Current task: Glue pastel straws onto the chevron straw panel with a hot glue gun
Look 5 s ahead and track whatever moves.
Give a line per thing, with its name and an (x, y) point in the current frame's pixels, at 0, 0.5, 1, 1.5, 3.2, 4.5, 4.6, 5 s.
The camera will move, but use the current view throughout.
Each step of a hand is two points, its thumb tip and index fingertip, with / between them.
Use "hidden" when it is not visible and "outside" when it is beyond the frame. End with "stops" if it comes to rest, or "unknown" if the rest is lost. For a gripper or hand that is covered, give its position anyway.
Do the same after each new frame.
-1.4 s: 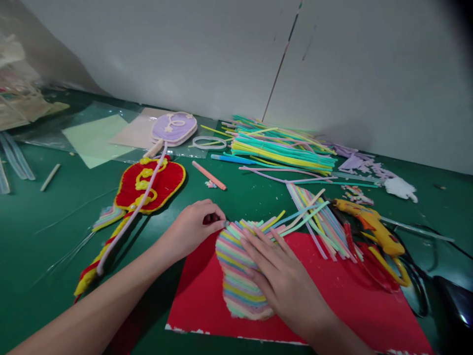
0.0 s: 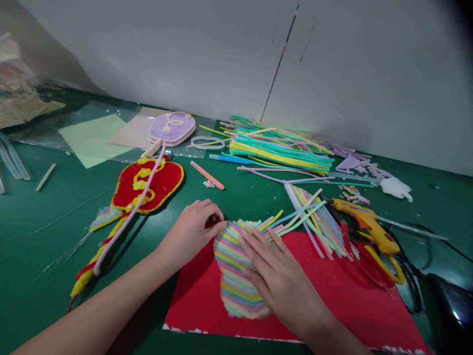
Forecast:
left hand: (226, 220)/(222, 225) (252, 285)/(269, 238) (258, 297)/(277, 255) (239, 237)/(247, 226) (244, 234)/(241, 207) (253, 260)/(260, 228) (254, 258)/(259, 227) (233, 236)/(231, 213)
right hand: (246, 267)/(236, 239) (289, 234)/(283, 230) (288, 229)/(286, 229) (292, 229)/(289, 232) outside outside outside (282, 253)/(272, 239)

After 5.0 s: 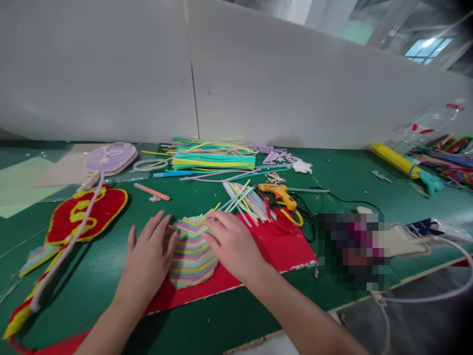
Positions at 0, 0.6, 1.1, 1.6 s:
left hand: (175, 234)/(175, 218) (169, 232)/(167, 228) (166, 231)/(164, 238) (150, 230)/(150, 230)
right hand: (207, 231)/(202, 225) (196, 230)/(197, 222) (199, 227)/(198, 223) (202, 224)/(203, 217)

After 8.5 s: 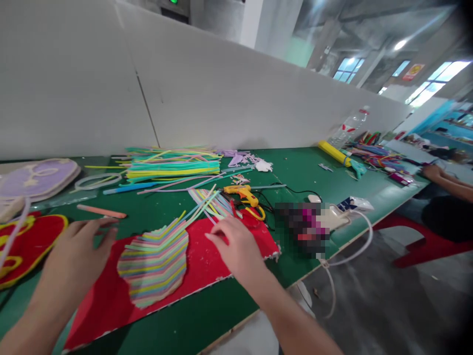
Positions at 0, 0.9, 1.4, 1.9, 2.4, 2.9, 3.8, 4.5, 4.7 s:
pastel chevron straw panel: (154, 264) (151, 266) (150, 269) (145, 262) (140, 248) (143, 250) (145, 258) (146, 262) (144, 272)
left hand: (116, 224)/(119, 221) (148, 244)/(150, 238) (146, 248)/(150, 244) (141, 237)/(144, 227) (138, 240)/(139, 236) (140, 239)/(145, 238) (141, 240)/(150, 233) (146, 244)/(149, 237) (149, 244)/(151, 243)
right hand: (212, 232)/(213, 237) (163, 231)/(163, 228) (157, 242)/(158, 232) (161, 234)/(163, 231) (180, 212)/(178, 214) (164, 224)/(181, 236) (177, 212)/(184, 225) (160, 230)/(165, 232) (156, 236)/(163, 239)

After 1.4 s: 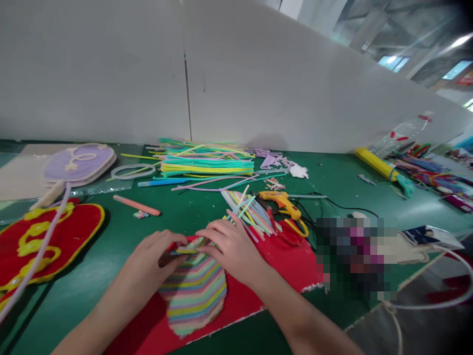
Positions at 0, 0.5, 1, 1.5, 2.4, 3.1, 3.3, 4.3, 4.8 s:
pastel chevron straw panel: (194, 284) (191, 277) (184, 257) (192, 262) (196, 273) (195, 276) (195, 290) (195, 275) (200, 264)
left hand: (185, 254)/(187, 248) (183, 243)/(181, 229) (180, 246)/(177, 238) (183, 247)/(184, 242) (186, 248)/(189, 237) (187, 251)/(186, 241) (192, 253)/(189, 249) (184, 245)/(184, 236) (188, 254)/(185, 238)
right hand: (198, 250)/(196, 237) (203, 241)/(203, 236) (230, 220)/(226, 221) (208, 231)/(223, 245) (222, 219)/(225, 232) (204, 237)/(205, 239) (200, 244)/(204, 247) (209, 231)/(223, 245) (217, 223)/(225, 238)

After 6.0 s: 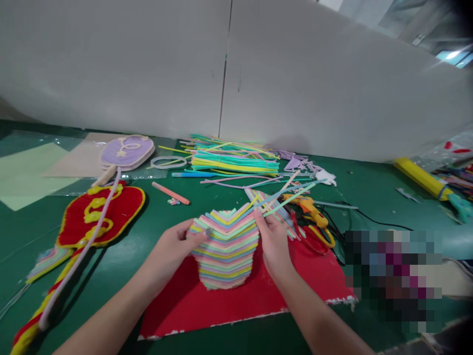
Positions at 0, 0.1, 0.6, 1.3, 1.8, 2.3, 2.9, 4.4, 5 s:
pastel chevron straw panel: (225, 248) (224, 249) (224, 251) (226, 266) stops
left hand: (213, 232)/(214, 224) (215, 237)/(214, 227) (212, 230)/(211, 221) (215, 242)/(217, 228) (231, 276)/(242, 241) (217, 248)/(226, 228) (213, 240)/(218, 227) (209, 239)/(216, 226) (214, 243)/(216, 221)
right hand: (253, 212)/(254, 227) (250, 214)/(250, 226) (251, 210)/(248, 213) (278, 226)/(280, 220) (266, 215)/(268, 218) (263, 210)/(263, 213) (276, 206)/(276, 210) (227, 170)/(229, 165) (241, 154)/(237, 155)

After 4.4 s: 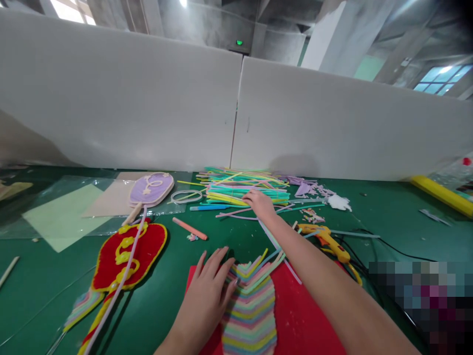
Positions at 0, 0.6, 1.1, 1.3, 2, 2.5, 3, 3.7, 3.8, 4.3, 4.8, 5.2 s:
long pale pink straw: hidden (254, 183) (261, 169) (273, 160) (260, 189) (245, 222) (286, 266) (272, 297) (272, 296) (270, 304) (263, 284) (256, 258)
left hand: (230, 278)/(236, 263) (235, 283)/(236, 258) (236, 284)/(235, 258) (236, 284)/(235, 258) (232, 276)/(231, 253) (229, 272)/(231, 253) (226, 269)/(224, 281) (256, 315)/(258, 311) (258, 321)/(258, 318) (255, 333)/(264, 310) (239, 299)/(246, 286) (224, 268)/(232, 255)
right hand: (242, 200)/(242, 195) (254, 186)/(251, 187) (260, 170)/(256, 172) (268, 159)/(263, 162) (236, 193)/(237, 188) (259, 224)/(247, 223) (280, 269)/(275, 269) (269, 305)/(263, 310) (270, 308)/(266, 315) (272, 307)/(264, 310) (276, 287)/(270, 287) (285, 260)/(279, 261)

